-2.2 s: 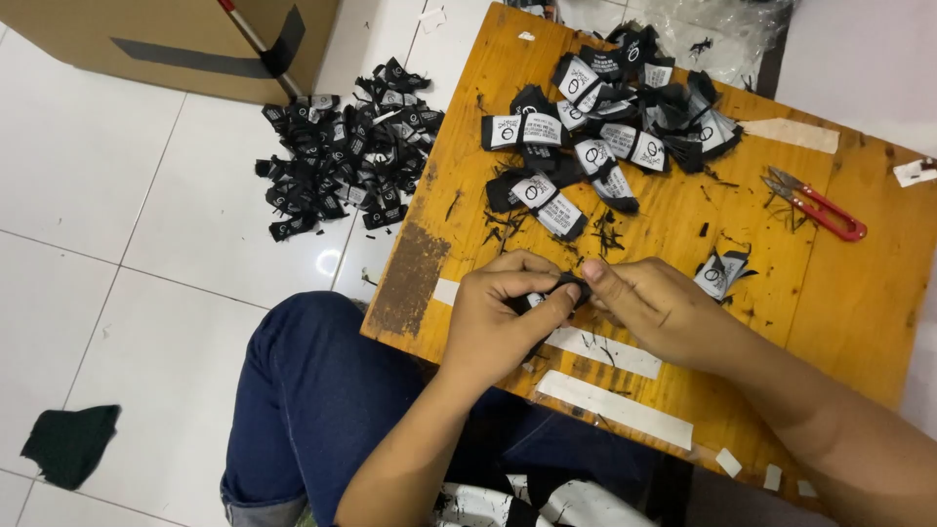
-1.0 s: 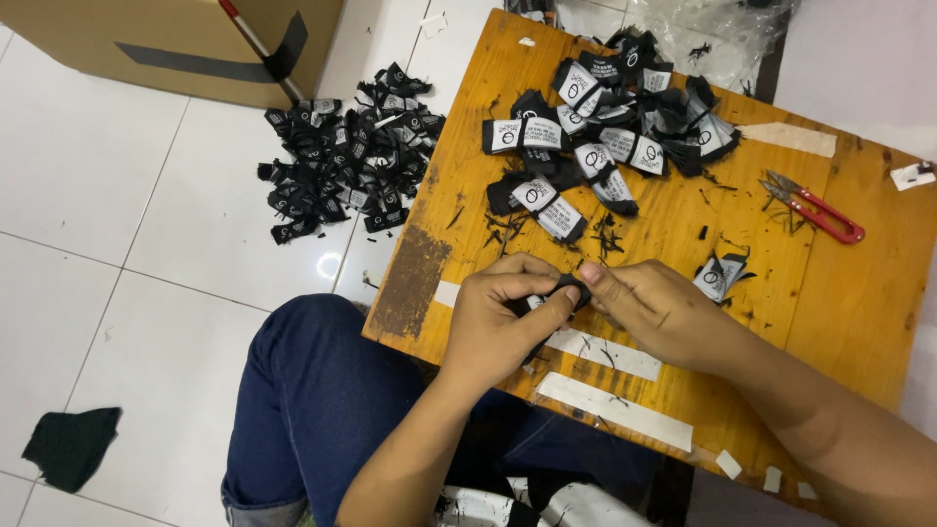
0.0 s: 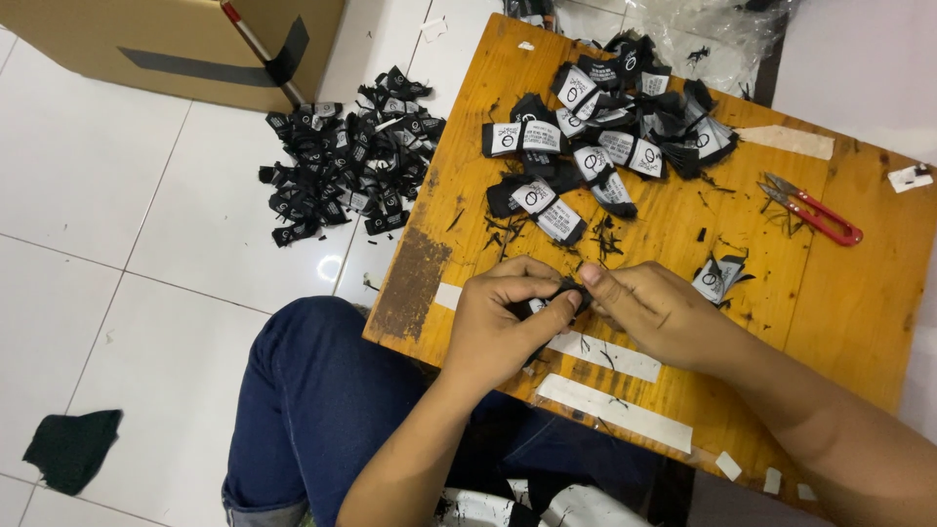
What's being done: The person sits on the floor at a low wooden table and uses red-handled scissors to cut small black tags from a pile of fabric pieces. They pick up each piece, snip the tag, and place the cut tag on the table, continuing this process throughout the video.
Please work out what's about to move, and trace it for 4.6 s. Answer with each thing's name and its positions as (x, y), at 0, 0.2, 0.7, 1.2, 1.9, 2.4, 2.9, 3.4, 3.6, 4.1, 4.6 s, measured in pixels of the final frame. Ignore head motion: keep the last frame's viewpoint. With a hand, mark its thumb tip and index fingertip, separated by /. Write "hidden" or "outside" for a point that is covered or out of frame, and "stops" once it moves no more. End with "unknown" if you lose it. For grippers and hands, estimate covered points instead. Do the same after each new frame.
black thread snips: hidden hidden (643, 251) (648, 245) (587, 276) (586, 277) (586, 278) (586, 276) (586, 276) (590, 275) (638, 276)
left hand: (576, 302)/(579, 302) (578, 302)/(581, 300) (570, 297)/(571, 277) (567, 289)/(569, 270) (576, 289)/(573, 280) (575, 290)/(573, 278) (574, 288)/(572, 279) (576, 289)/(574, 280) (574, 290)/(573, 281) (576, 289)/(574, 280) (548, 276)/(576, 271)
right hand: (593, 265)/(635, 339) (594, 265)/(636, 337) (586, 278)/(586, 259) (602, 251)/(592, 255) (601, 258)/(623, 331) (597, 255)/(629, 327) (597, 255)/(628, 330) (596, 256)/(630, 328) (597, 257)/(631, 329) (602, 253)/(634, 327) (576, 296)/(577, 280)

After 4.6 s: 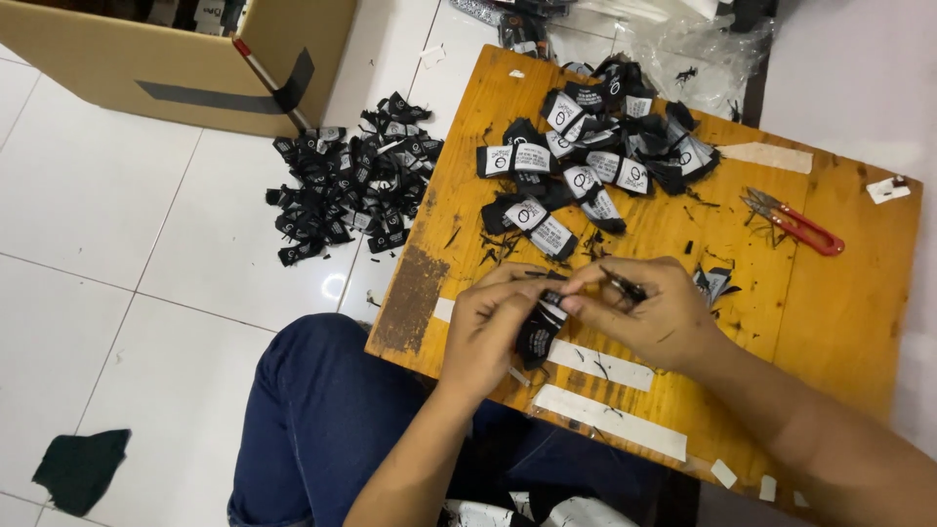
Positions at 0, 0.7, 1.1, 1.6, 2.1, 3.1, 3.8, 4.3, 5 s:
black fabric piece with white label: (540, 325) (546, 325) (548, 352) (539, 354) (510, 304) (514, 288) (512, 291) (513, 294) (521, 297)
black thread snips: (624, 287) (619, 285) (611, 315) (601, 332) (561, 289) (554, 270) stops
left hand: (538, 287)/(565, 283) (548, 309)/(531, 257) (555, 336)/(537, 313) (548, 340)/(551, 347) (529, 294)/(531, 287) (524, 268)/(530, 264) (530, 271)/(533, 263) (533, 269)/(535, 262) (541, 275)/(544, 269)
right hand: (566, 306)/(567, 291) (562, 306)/(567, 282) (557, 327)/(554, 319) (563, 338)/(564, 345) (575, 271)/(574, 330) (567, 252)/(583, 313) stops

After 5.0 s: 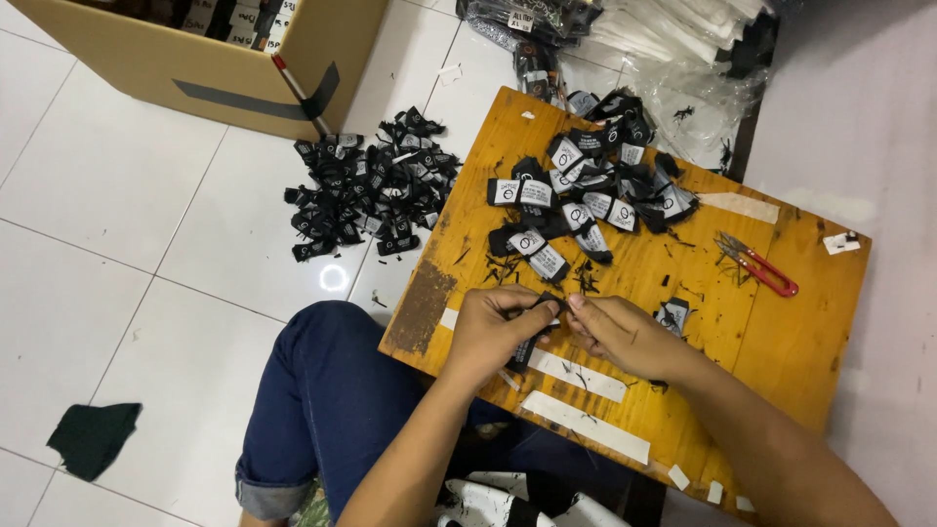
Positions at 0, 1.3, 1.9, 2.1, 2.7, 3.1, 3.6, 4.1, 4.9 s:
black fabric piece with white label: (536, 328) (541, 332) (539, 335) (540, 331) (538, 334) (542, 342) (548, 354) (532, 348) (523, 357)
black thread snips: (567, 306) (568, 309) (571, 301) (594, 285) (591, 340) (601, 310) (607, 316) (571, 320) (561, 327)
left hand: (554, 311)/(556, 306) (560, 314)/(562, 309) (563, 317)/(565, 311) (547, 313)/(556, 304) (537, 314)/(549, 291) (542, 327)/(538, 277) (552, 337)/(559, 325) (542, 324)/(549, 326) (534, 320)/(533, 323)
right hand: (576, 293)/(588, 344) (573, 296)/(590, 345) (584, 285)/(593, 338) (604, 263)/(587, 312) (550, 350)/(543, 340) (555, 329)/(559, 314) (562, 325)/(562, 323) (576, 309)/(576, 347) (565, 312)/(578, 361)

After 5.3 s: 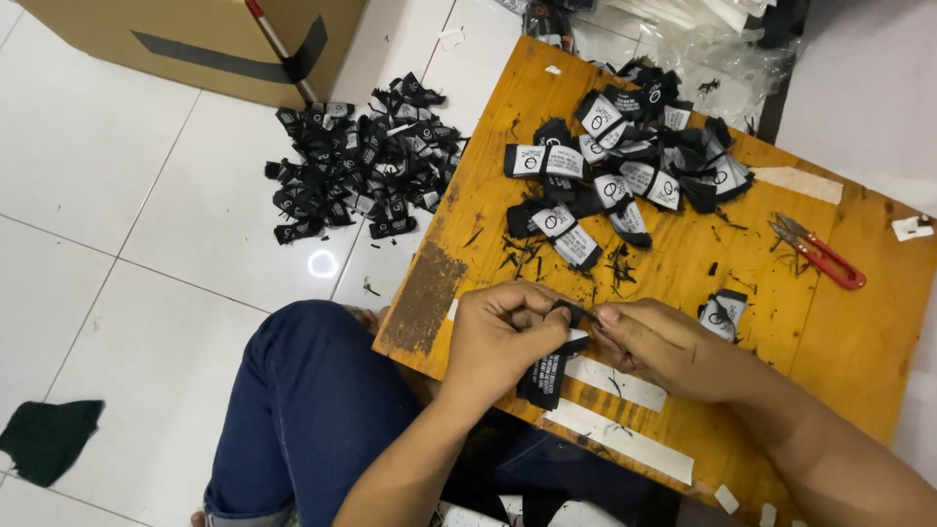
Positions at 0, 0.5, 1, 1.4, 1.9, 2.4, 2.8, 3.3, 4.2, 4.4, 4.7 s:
black fabric piece with white label: (550, 360) (546, 363) (545, 364) (546, 365) (548, 366) (549, 367) (555, 368) (554, 369) (554, 367) (563, 354) (575, 348)
black thread snips: (596, 322) (594, 323) (595, 325) (596, 326) (595, 327) (598, 328) (600, 333) (599, 333) (602, 333) (617, 303) (656, 290)
left hand: (564, 317)/(558, 322) (559, 322)/(551, 327) (562, 322)/(553, 330) (565, 328)/(560, 332) (570, 330)/(565, 334) (572, 332)/(568, 336) (582, 338)/(578, 340) (579, 337)/(578, 340) (580, 336)/(579, 339) (578, 317)/(578, 323) (580, 321)/(581, 325)
right hand: (601, 303)/(629, 362) (600, 302)/(628, 361) (602, 303)/(629, 363) (599, 302)/(627, 363) (599, 306)/(628, 368) (602, 307)/(628, 371) (599, 307)/(623, 372) (598, 307)/(625, 373) (599, 306)/(623, 371) (635, 285)/(626, 337) (615, 302)/(601, 295)

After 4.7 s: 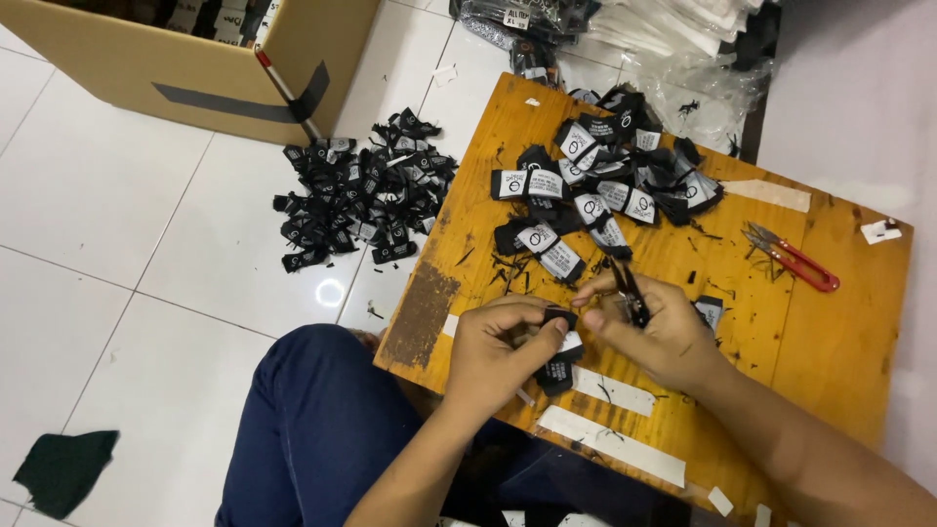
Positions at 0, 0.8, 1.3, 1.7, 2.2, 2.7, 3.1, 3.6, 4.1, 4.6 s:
black fabric piece with white label: (558, 353) (567, 330) (584, 349) (555, 344) (554, 345) (553, 349) (556, 340) stops
black thread snips: (631, 296) (633, 329) (639, 309) (636, 304) (627, 300) (691, 252) (635, 301) (606, 316) (583, 314) (582, 314)
left hand: (562, 327)/(563, 330) (556, 324)/(539, 269) (576, 343)/(573, 284) (563, 335)/(576, 351) (567, 336)/(577, 340) (563, 342)/(569, 355) (571, 339)/(580, 339) (562, 326)/(569, 318) stops
right hand: (594, 308)/(582, 303) (579, 345)/(581, 332) (586, 333)/(585, 321) (578, 320)/(574, 311) (584, 324)/(577, 325) (646, 260)/(637, 262) (579, 322)/(578, 311) (611, 286)/(607, 339) (594, 295)/(621, 352) (590, 295)/(628, 348)

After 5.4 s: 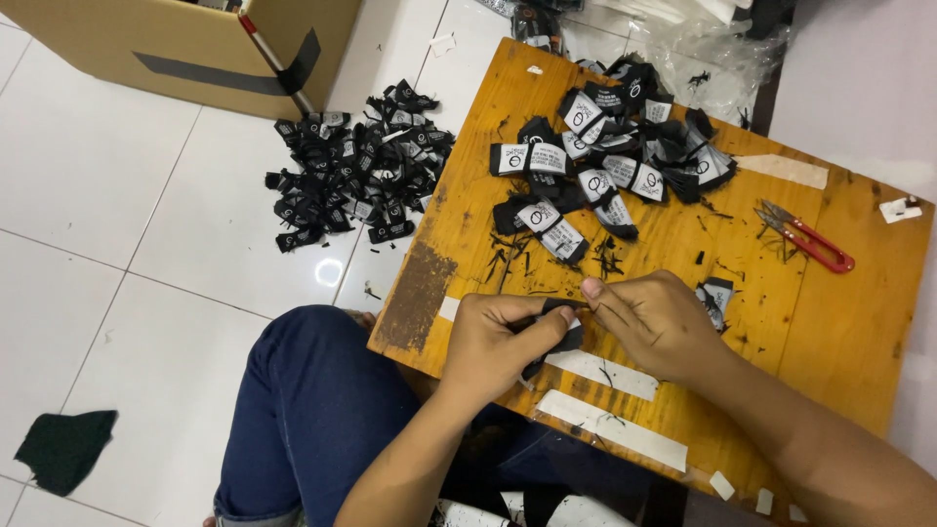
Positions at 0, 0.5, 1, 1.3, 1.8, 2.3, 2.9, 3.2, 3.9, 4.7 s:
black fabric piece with white label: (558, 328) (560, 328) (563, 331) (563, 331) (565, 333) (567, 335) (569, 337) (569, 337) (558, 321) (573, 303)
black thread snips: (586, 305) (586, 303) (588, 308) (588, 308) (588, 311) (591, 316) (592, 320) (593, 321) (630, 303) (640, 277)
left hand: (568, 316)/(573, 310) (572, 317)/(578, 308) (573, 323)/(579, 314) (571, 324)/(576, 318) (573, 326)/(578, 320) (581, 326)/(587, 320) (578, 330)/(587, 327) (576, 330)/(585, 327) (547, 289)/(570, 327) (561, 302)/(558, 312)
right hand: (591, 280)/(633, 341) (593, 278)/(635, 340) (590, 282)/(631, 344) (593, 279)/(634, 344) (592, 284)/(632, 345) (589, 286)/(628, 344) (591, 289)/(626, 346) (587, 292)/(624, 346) (573, 367)/(584, 270) (609, 297)/(610, 312)

